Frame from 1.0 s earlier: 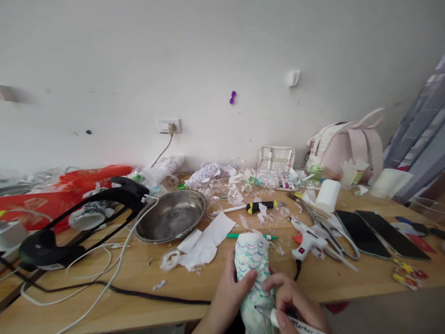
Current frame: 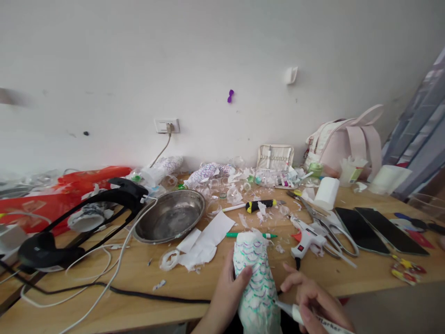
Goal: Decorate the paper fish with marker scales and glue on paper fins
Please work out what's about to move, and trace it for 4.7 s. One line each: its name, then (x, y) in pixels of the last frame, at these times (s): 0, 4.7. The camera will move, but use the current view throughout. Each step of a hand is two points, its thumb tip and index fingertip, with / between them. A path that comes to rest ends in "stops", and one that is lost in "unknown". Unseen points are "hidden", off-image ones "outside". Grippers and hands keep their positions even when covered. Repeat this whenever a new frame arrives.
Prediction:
white marker pen: (317, 324) (302, 320)
right hand: (303, 301)/(300, 318) (284, 300)/(285, 310)

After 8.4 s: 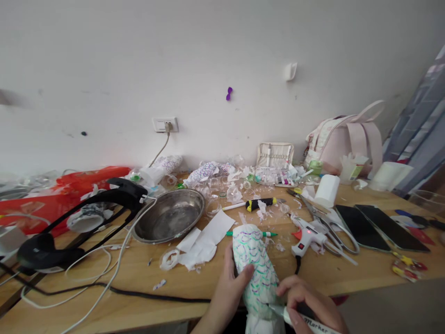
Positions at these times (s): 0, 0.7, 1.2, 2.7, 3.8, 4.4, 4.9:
white marker pen: (308, 324) (321, 313) (310, 315) (320, 309) (302, 322) (311, 321) (309, 318)
left hand: (252, 261)/(239, 237) (251, 260)/(238, 243) (251, 259)/(239, 242) (253, 263)/(246, 242) (255, 263)/(249, 247) (254, 262)/(244, 242) (252, 264)/(252, 246)
right hand: (289, 303)/(293, 317) (294, 288)/(293, 304) (290, 294)/(288, 304) (296, 285)/(290, 300) (293, 305)/(288, 315) (302, 302)/(297, 314) unknown

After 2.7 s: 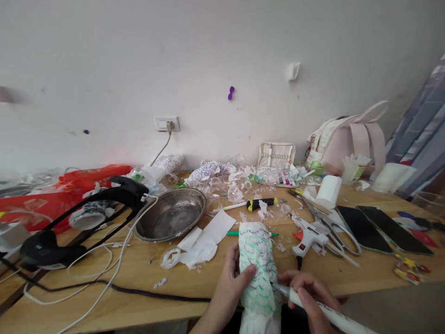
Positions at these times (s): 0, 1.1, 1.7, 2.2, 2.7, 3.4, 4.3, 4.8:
white marker pen: (322, 311) (303, 324) (312, 322) (310, 319) (308, 317) (322, 308) (314, 316) (302, 313)
left hand: (254, 263)/(248, 242) (257, 263)/(250, 247) (255, 262)/(245, 242) (253, 264)/(253, 246) (252, 260)/(249, 248) (251, 260)/(247, 245) (254, 262)/(244, 245) (242, 252)/(241, 240)
right hand: (297, 286)/(291, 301) (294, 306)/(289, 316) (304, 303)/(299, 315) unknown

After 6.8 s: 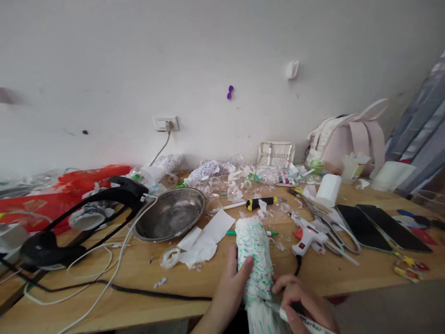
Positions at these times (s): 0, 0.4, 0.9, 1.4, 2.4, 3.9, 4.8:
white marker pen: (303, 322) (318, 317) (297, 325) (311, 314) (304, 320) (301, 322) (319, 306)
right hand: (286, 302)/(286, 315) (298, 294)/(291, 308) (292, 312)/(284, 318) (293, 294)/(289, 305) (292, 301)/(287, 310) (293, 307)/(286, 318) (308, 290)/(290, 285)

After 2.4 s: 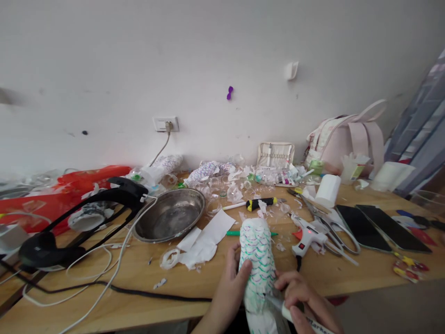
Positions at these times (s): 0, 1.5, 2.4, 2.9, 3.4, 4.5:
white marker pen: (304, 321) (301, 323) (319, 307) (294, 314) (312, 316) (311, 318)
left hand: (250, 257)/(246, 245) (253, 257)/(248, 242) (246, 250)/(247, 243) (246, 254)/(238, 245) stops
right hand: (292, 302)/(287, 311) (293, 307)/(287, 319) (308, 290)/(290, 286) (281, 294)/(282, 304) (300, 296)/(298, 311) (300, 300)/(299, 315)

